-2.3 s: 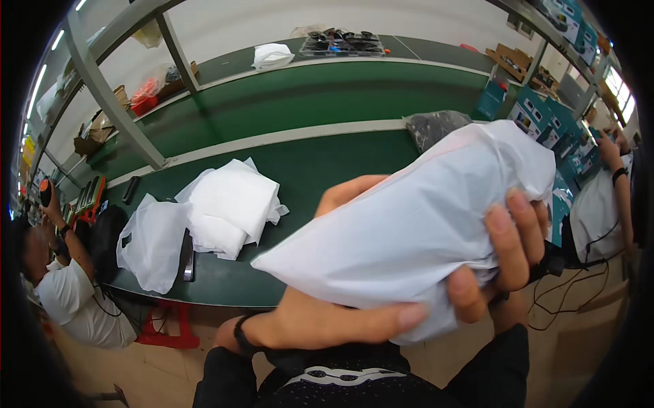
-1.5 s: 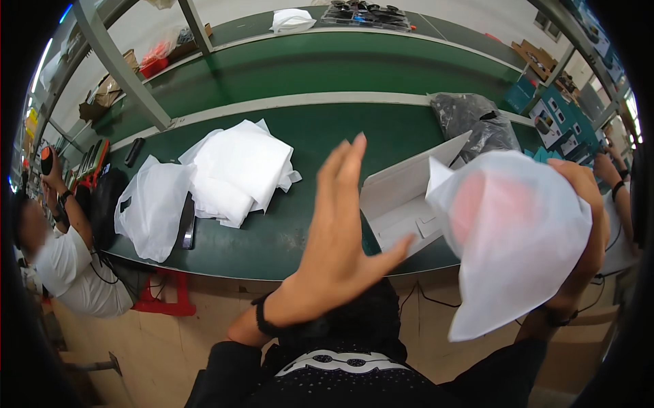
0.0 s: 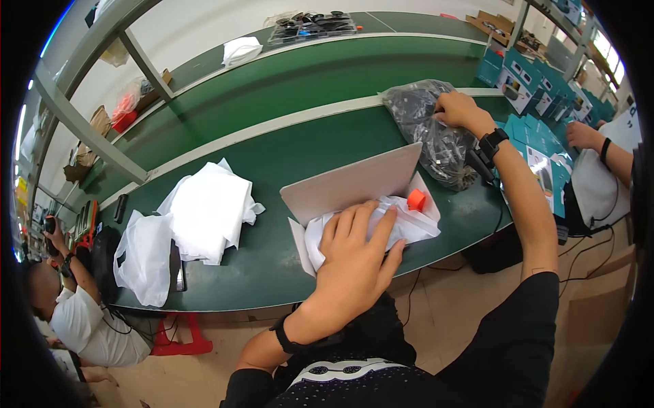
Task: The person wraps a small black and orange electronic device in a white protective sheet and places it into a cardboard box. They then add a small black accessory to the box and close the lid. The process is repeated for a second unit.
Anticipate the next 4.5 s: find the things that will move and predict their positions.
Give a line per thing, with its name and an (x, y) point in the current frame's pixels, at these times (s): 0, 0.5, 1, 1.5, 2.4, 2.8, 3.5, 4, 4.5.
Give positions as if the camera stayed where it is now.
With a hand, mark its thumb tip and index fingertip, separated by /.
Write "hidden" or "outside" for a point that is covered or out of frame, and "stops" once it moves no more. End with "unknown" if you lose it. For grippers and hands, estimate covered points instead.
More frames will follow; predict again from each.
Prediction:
orange device wrapped in white sheet: (376, 224) (396, 226) (328, 233) (335, 234) (365, 215) (377, 219) (367, 225) (363, 194) (327, 77)
teal and white cardboard box: (358, 204) (358, 204) (358, 204) (358, 204) (366, 198) (371, 199) (380, 199) (360, 177) (326, 78)
small black accessory: hidden (451, 82) (437, 200) (408, 197) hidden hidden hidden hidden hidden
left hand: (398, 246)/(393, 211) (400, 220)/(401, 194) (391, 236)/(396, 228) (396, 236)/(401, 223) (393, 242)/(382, 207) (370, 255)/(368, 225) (347, 228)/(329, 197) (349, 234)/(309, 173) (336, 103)/(288, 88)
right hand: (443, 118)/(441, 112) (449, 82)/(456, 79) (428, 196)/(430, 189) (426, 227)/(420, 211) (414, 225)/(405, 203) (410, 229)/(396, 202) (378, 246)/(366, 212) (464, 237)/(461, 229) (429, 236)/(427, 230)

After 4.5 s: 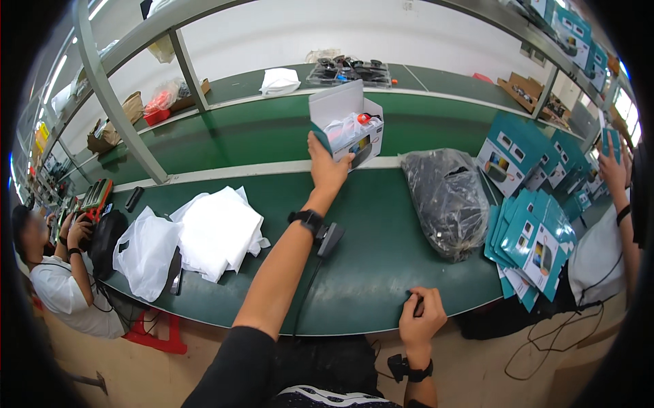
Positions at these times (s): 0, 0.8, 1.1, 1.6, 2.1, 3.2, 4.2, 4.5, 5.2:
orange device wrapped in white sheet: (349, 129) (428, 113) stops
teal and white cardboard box: (347, 131) (419, 120) stops
white protective sheet: hidden hidden hidden hidden hidden (258, 237) (322, 215) (317, 224) (312, 236)
stack of white protective sheets: (220, 233) (220, 233) (220, 233) (220, 233) (220, 233) (211, 229) (200, 238) (220, 243) (207, 230)
left hand: (353, 156)/(310, 133) (299, 281)/(296, 269) (190, 284)/(172, 272) (187, 283)/(183, 280) (191, 281)/(192, 286) (215, 244)/(206, 214) (165, 218)/(161, 211) (210, 258)/(203, 239) (226, 230)/(206, 201)
right hand: (415, 298)/(415, 292) (424, 288)/(423, 282) (390, 281)/(391, 276) (388, 279)/(394, 274) (396, 287)/(397, 276) (244, 212)/(247, 209) (339, 193)/(336, 197) (327, 200)/(326, 204) (317, 215)/(315, 218)

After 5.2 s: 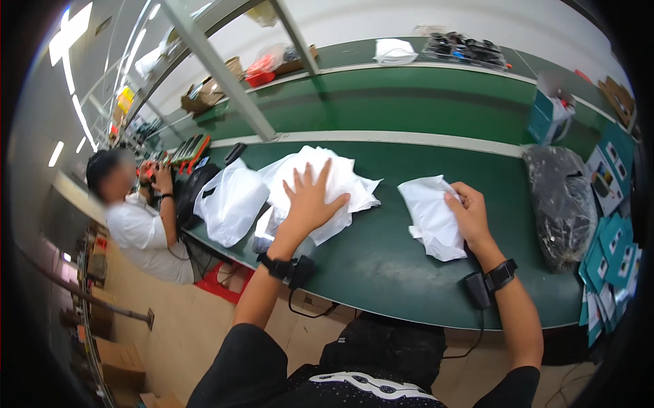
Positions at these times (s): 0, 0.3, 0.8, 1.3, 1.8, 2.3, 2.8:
white protective sheet: (433, 215) (444, 229) (436, 229) (443, 227) (483, 236) (486, 211) (474, 219)
left hand: (343, 194)/(326, 161) (431, 207)/(425, 173) (423, 202)/(423, 198) (424, 204)/(427, 187) (447, 218)/(450, 212) (450, 198)/(450, 196) (274, 228)/(253, 224)
right hand: (443, 194)/(440, 197) (447, 197)/(446, 203) (451, 214)/(455, 169) (484, 179)/(480, 174) (498, 187)/(489, 181) (518, 174)/(511, 160) (487, 182)/(488, 178)

